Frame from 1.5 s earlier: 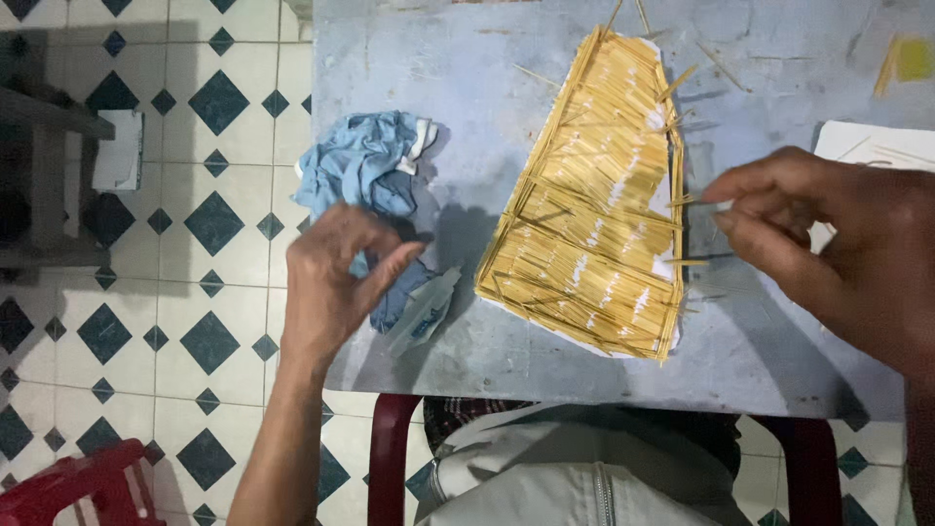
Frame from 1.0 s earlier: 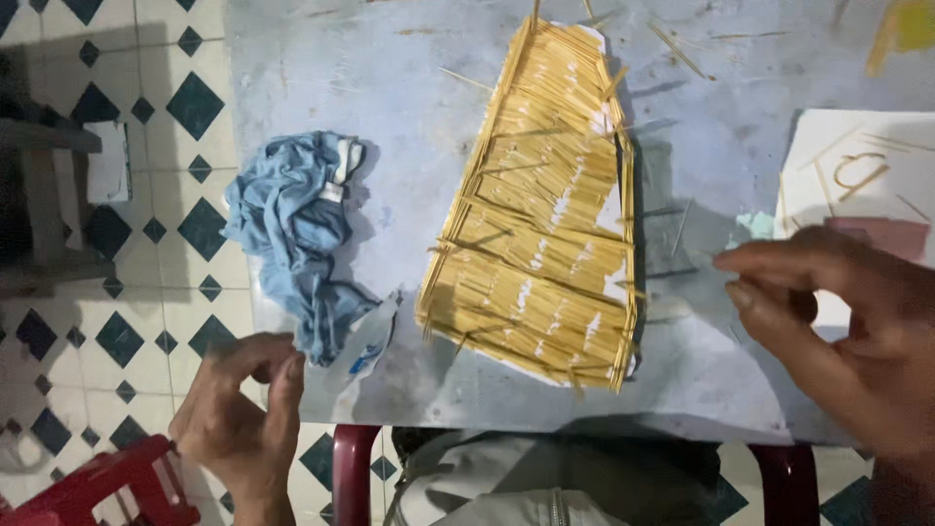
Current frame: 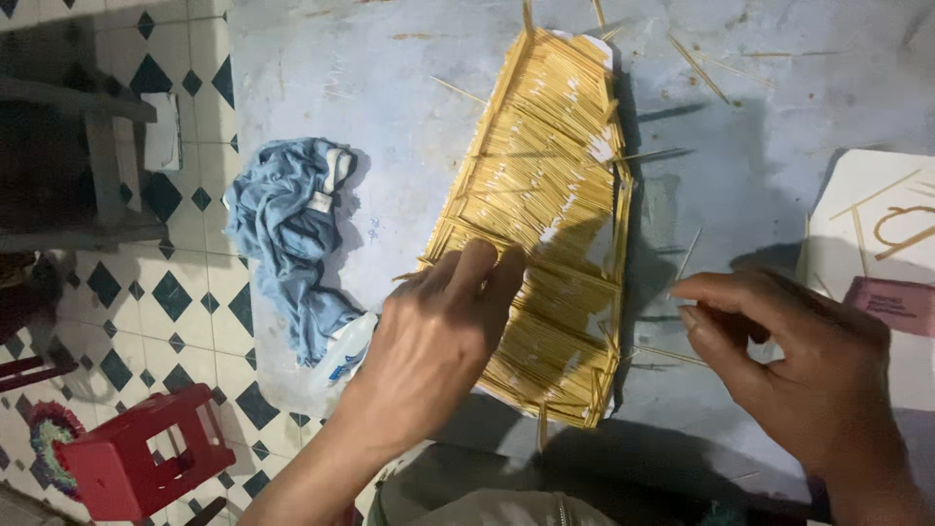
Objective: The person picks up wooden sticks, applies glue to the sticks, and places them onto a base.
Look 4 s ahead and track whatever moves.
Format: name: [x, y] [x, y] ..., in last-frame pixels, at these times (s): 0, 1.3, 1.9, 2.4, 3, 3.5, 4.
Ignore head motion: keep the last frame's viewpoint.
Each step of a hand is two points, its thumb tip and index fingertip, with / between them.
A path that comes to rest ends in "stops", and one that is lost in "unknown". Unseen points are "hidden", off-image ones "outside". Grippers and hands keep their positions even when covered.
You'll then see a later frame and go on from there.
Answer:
left hand: [495, 272]/[491, 284] [491, 249]/[505, 253] [502, 254]/[518, 246] [512, 258]/[519, 252] [500, 289]/[506, 300] [237, 388]/[243, 405] [274, 360]/[281, 359]
right hand: [694, 310]/[678, 295] [667, 312]/[653, 295] [663, 316]/[653, 296] [663, 314]/[653, 297] [668, 316]/[655, 296] [675, 315]/[660, 303] [645, 380]/[602, 351]

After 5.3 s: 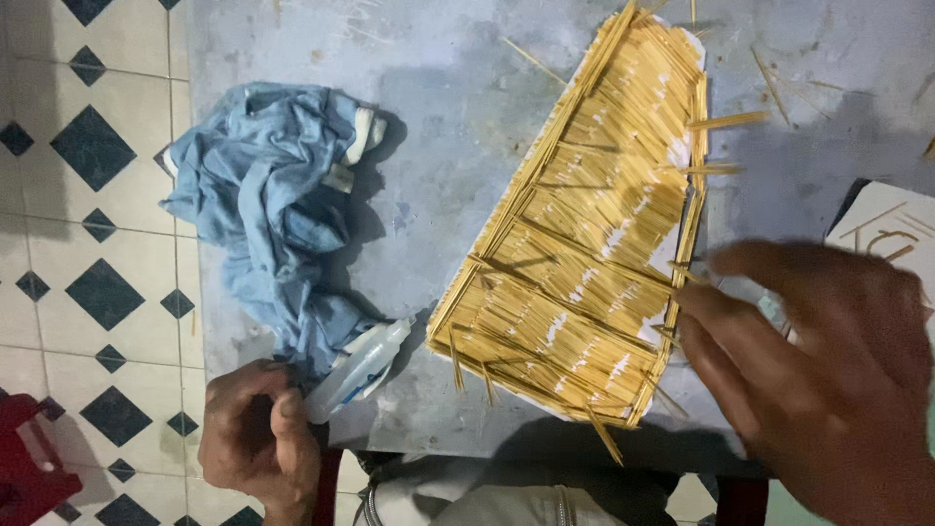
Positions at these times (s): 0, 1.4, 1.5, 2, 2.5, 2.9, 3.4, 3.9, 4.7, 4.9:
right hand: [691, 303]/[693, 293] [648, 273]/[661, 272] [643, 271]/[658, 266] [642, 263]/[660, 262] [631, 269]/[650, 271] [631, 263]/[652, 266] [631, 260]/[654, 271] [629, 263]/[655, 274] [636, 269]/[657, 277] [637, 270]/[655, 274]

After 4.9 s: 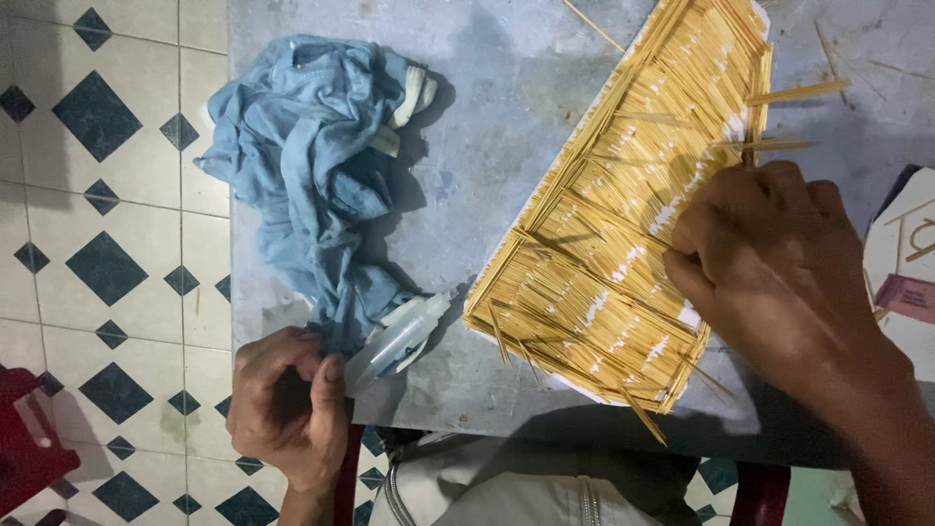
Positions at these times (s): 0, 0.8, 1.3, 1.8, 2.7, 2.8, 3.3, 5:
left hand: [325, 352]/[311, 348] [317, 372]/[307, 356] [337, 382]/[327, 372] [346, 380]/[333, 359] [343, 378]/[334, 369] [341, 380]/[331, 369] [328, 383]/[322, 369] unknown
right hand: [686, 253]/[707, 257] [918, 345]/[922, 330] [845, 381]/[863, 367] [838, 343]/[865, 344] [846, 309]/[847, 288] [828, 286]/[813, 261] [812, 282]/[806, 301] unknown

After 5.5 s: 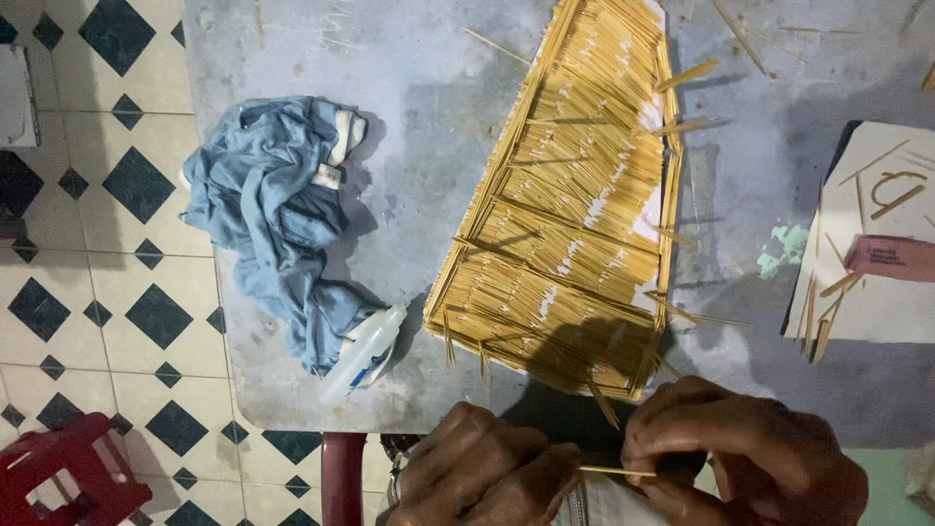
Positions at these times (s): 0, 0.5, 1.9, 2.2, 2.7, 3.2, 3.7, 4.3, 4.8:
thin wooden stick: [619, 472] [685, 311] hidden hidden [633, 238] [628, 237] [721, 255] outside [723, 493]
thin wooden stick: hidden [475, 463] [312, 353] [314, 354] [315, 352] [315, 351] [325, 355] hidden hidden
left hand: [570, 467]/[584, 454] [463, 452]/[464, 444] [307, 361]/[316, 361] [307, 361]/[313, 359] [310, 359]/[314, 357] [311, 357]/[315, 357] [319, 361]/[317, 371] outside outside
right hand: [630, 470]/[637, 459] [718, 366]/[712, 332] [606, 214]/[614, 250] [604, 221]/[608, 260] [609, 229]/[617, 252] [605, 220]/[614, 249] [740, 300]/[734, 277] outside outside

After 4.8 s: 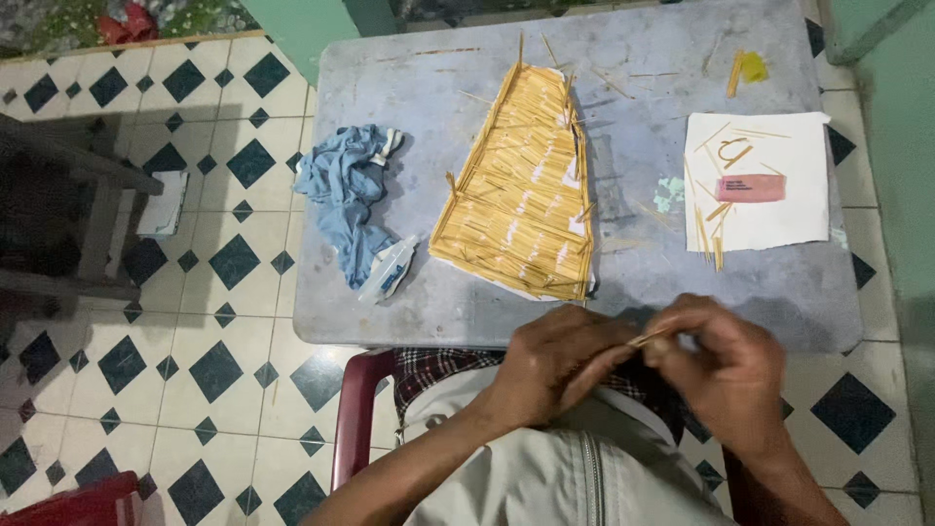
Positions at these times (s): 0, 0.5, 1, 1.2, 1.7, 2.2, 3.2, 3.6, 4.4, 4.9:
crumpled blue cloth: [348, 193] [348, 193] [348, 193] [348, 193] [348, 193] [344, 187] [369, 179] [366, 178] [350, 170] [364, 180]
thin wooden stick: [644, 339] [673, 319] [705, 242] hidden hidden hidden hidden hidden hidden hidden
left hand: [622, 354]/[632, 331] [659, 334]/[664, 323] [661, 338]/[667, 331] [671, 341]/[665, 340] [487, 305]/[470, 320] [326, 188]/[320, 189] [313, 176]/[325, 196] [329, 204]/[323, 169] [281, 143]/[322, 154] [358, 208]/[364, 204]
right hand: [653, 335]/[653, 334] [693, 314]/[692, 314] [715, 252]/[710, 258] [685, 209]/[681, 214] [723, 202]/[749, 153] [323, 216]/[329, 183] [347, 196]/[350, 186] [361, 166]/[366, 183] [329, 212]/[338, 174] [382, 147]/[388, 159]

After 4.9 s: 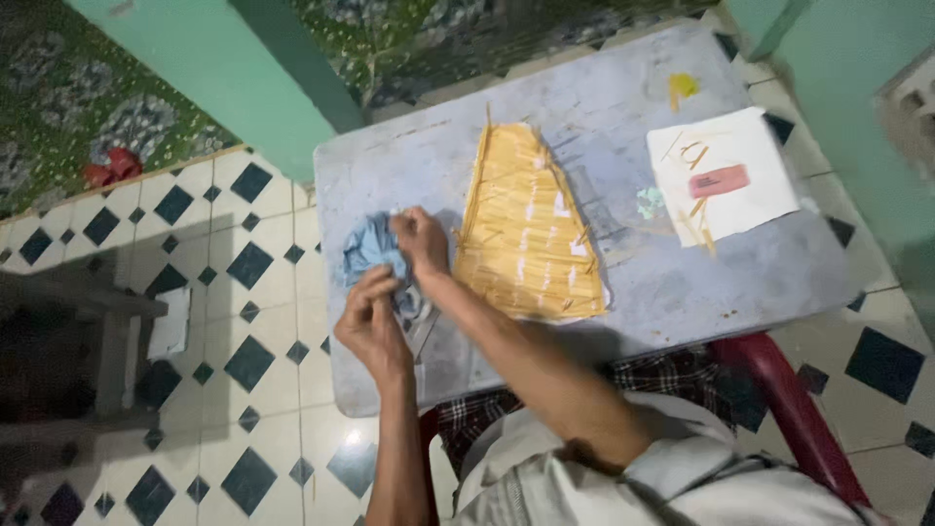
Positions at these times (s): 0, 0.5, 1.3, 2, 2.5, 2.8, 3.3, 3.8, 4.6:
crumpled blue cloth: [375, 251] [377, 236] [371, 250] [379, 248] [386, 248] [389, 247] [396, 253] [406, 256] [406, 256]
left hand: [382, 276]/[387, 271] [349, 267]/[346, 250] [330, 264]/[346, 262] [340, 254]/[349, 248] [372, 260]/[366, 241] [348, 243]/[365, 256] [353, 211]/[351, 220] [328, 263]/[331, 272] [498, 435]/[502, 403]
right hand: [388, 219]/[394, 228] [368, 267]/[364, 248] [342, 267]/[352, 232] [368, 262]/[359, 252] [369, 245]/[379, 242] [384, 262]/[376, 249] [454, 379]/[420, 367] [785, 187]/[763, 187] [665, 177]/[649, 175]

